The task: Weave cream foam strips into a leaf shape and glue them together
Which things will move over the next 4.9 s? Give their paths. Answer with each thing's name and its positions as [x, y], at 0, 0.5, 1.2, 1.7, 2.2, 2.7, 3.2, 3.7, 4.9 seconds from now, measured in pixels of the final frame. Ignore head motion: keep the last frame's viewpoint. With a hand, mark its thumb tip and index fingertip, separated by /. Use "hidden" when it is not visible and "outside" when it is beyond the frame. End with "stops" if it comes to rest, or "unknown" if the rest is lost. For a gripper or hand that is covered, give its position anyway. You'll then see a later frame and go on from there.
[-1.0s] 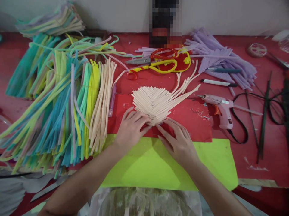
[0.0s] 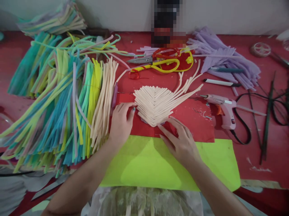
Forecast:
left hand: [132, 110]/[137, 106] [134, 112]/[138, 108] [137, 113]/[139, 112] [145, 119]/[146, 118] [136, 114]/[136, 115] [138, 116]/[137, 117] [137, 116]/[137, 117] [137, 117]/[136, 118] [155, 131]/[164, 113]

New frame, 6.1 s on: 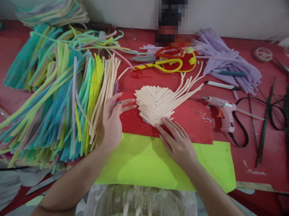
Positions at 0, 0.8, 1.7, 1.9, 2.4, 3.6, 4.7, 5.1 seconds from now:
left hand: [121, 101]/[124, 96] [159, 139]/[169, 118] [154, 128]/[159, 112] [154, 126]/[159, 112] [154, 126]/[159, 112] [141, 116]/[143, 101] [139, 117]/[139, 102] [142, 117]/[146, 101]

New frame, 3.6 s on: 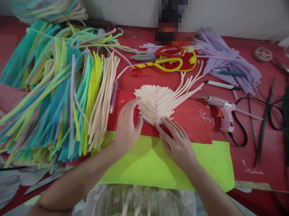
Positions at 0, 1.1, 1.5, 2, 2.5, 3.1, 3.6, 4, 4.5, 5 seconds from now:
left hand: [140, 115]/[143, 100] [138, 116]/[139, 101] [141, 116]/[146, 100] [154, 127]/[162, 113] [154, 126]/[161, 112] [154, 125]/[162, 111] [154, 125]/[161, 112] [157, 139]/[159, 120] [156, 148]/[157, 129] [150, 139]/[151, 123]

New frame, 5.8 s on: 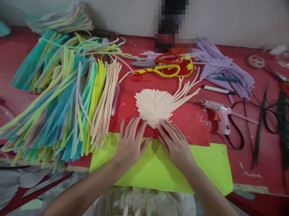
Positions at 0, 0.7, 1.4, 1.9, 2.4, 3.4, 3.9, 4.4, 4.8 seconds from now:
pink hot glue gun: [222, 113] [222, 113] [222, 113] [222, 113] [222, 113] [222, 112] [240, 108] [233, 107] [224, 118]
left hand: [147, 137]/[146, 122] [147, 137]/[146, 123] [145, 135]/[145, 122] [146, 136]/[142, 118] [159, 132]/[163, 117] [156, 131]/[161, 117] [159, 136]/[161, 117] [160, 138]/[160, 116] [158, 132]/[157, 124]
right hand: [161, 138]/[156, 124] [161, 138]/[156, 124] [161, 138]/[156, 124] [161, 138]/[156, 124] [161, 138]/[156, 125] [222, 119]/[227, 123] [238, 117]/[240, 122] [233, 116]/[233, 116] [206, 125]/[218, 126]

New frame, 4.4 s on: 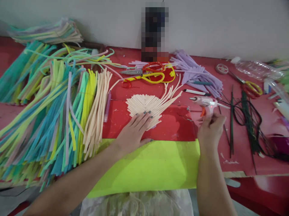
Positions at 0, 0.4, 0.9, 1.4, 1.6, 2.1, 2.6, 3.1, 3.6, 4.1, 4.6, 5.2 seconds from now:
pink hot glue gun: [208, 106] [202, 116] [187, 121] [186, 121] [186, 122] [177, 123] [174, 124] [174, 125] [176, 124] [179, 123] [181, 123] [183, 123]
left hand: [152, 139]/[151, 119] [150, 134]/[149, 127] [148, 131]/[147, 129] [147, 129]/[147, 129] stops
right hand: [209, 114]/[209, 114] [189, 123]/[199, 123] [178, 130]/[190, 122] [178, 130]/[190, 122] [179, 130]/[191, 122] [174, 131]/[181, 123] [173, 131]/[178, 124] [174, 131]/[178, 124] [176, 131]/[181, 124] [178, 131]/[183, 124] [180, 131]/[184, 123] [182, 131]/[187, 123]

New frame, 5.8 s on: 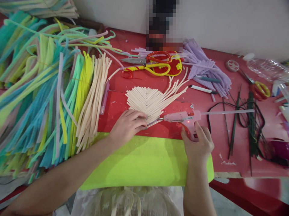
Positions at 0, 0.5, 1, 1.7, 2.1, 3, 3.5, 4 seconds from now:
pink hot glue gun: [187, 120] [201, 118] stops
left hand: [147, 127]/[146, 127] [147, 127]/[146, 127] [147, 127]/[146, 127] [147, 126]/[146, 127] [146, 127]/[146, 123] [147, 125]/[147, 125] [147, 126]/[148, 123] [153, 148]/[156, 128]
right hand: [184, 129]/[191, 121] [190, 124]/[206, 122] [194, 124]/[201, 118] [163, 120]/[160, 120] stops

